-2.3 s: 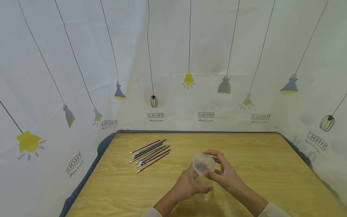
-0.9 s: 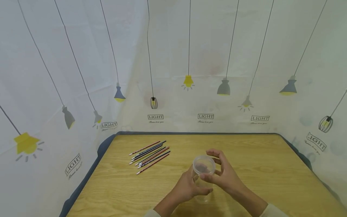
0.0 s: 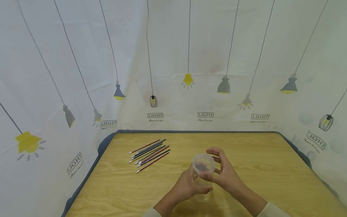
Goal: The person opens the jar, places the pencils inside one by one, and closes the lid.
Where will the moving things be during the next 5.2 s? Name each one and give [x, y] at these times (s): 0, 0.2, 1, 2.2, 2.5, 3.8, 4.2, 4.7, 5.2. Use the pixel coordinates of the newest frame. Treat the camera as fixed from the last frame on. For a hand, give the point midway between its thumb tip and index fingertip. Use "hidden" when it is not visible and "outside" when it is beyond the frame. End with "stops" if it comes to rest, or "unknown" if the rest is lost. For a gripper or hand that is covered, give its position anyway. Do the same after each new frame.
translucent round jar lid: [204, 164] [204, 163] [204, 163] [212, 157] [217, 156] [230, 155] [234, 155] [239, 154] [243, 154]
right hand: [202, 158] [202, 160] [201, 158] [209, 154] [213, 154] [226, 151] [230, 150] [234, 150] [238, 150]

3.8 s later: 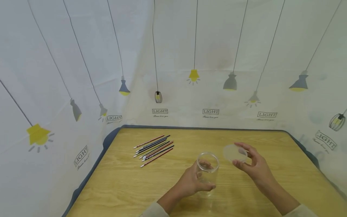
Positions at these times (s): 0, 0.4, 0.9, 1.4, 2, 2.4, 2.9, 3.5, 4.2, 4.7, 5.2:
translucent round jar lid: [235, 153] [239, 153] [244, 153] [249, 153] [253, 153] [258, 154] [265, 155] [269, 159] [275, 164] [276, 172] [275, 173]
right hand: [231, 149] [236, 148] [239, 148] [244, 148] [249, 147] [253, 147] [260, 148] [266, 152] [270, 157] [271, 166] [271, 168]

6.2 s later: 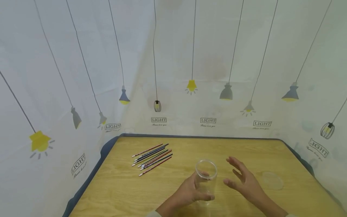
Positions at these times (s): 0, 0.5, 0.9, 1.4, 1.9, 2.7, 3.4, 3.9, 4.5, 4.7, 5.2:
left hand: [211, 181] [210, 181] [210, 180] [211, 180] [206, 185] [188, 170] [165, 161] [160, 162] stops
right hand: [225, 164] [199, 167] [196, 170] stops

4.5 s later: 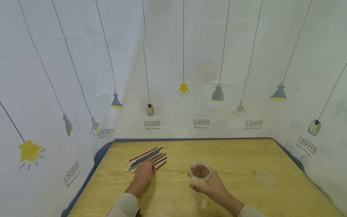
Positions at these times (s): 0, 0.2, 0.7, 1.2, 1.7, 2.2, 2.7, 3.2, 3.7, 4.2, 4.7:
thin red pencil: [154, 171] [154, 171] [155, 168] [159, 154] [166, 147] [173, 144] [178, 141] [187, 146] [190, 150] [205, 181] [205, 181]
left hand: [155, 167] [156, 167] [156, 165] [159, 156] [167, 145] [171, 141] [173, 138] [182, 143] [185, 145] [186, 139] [179, 132]

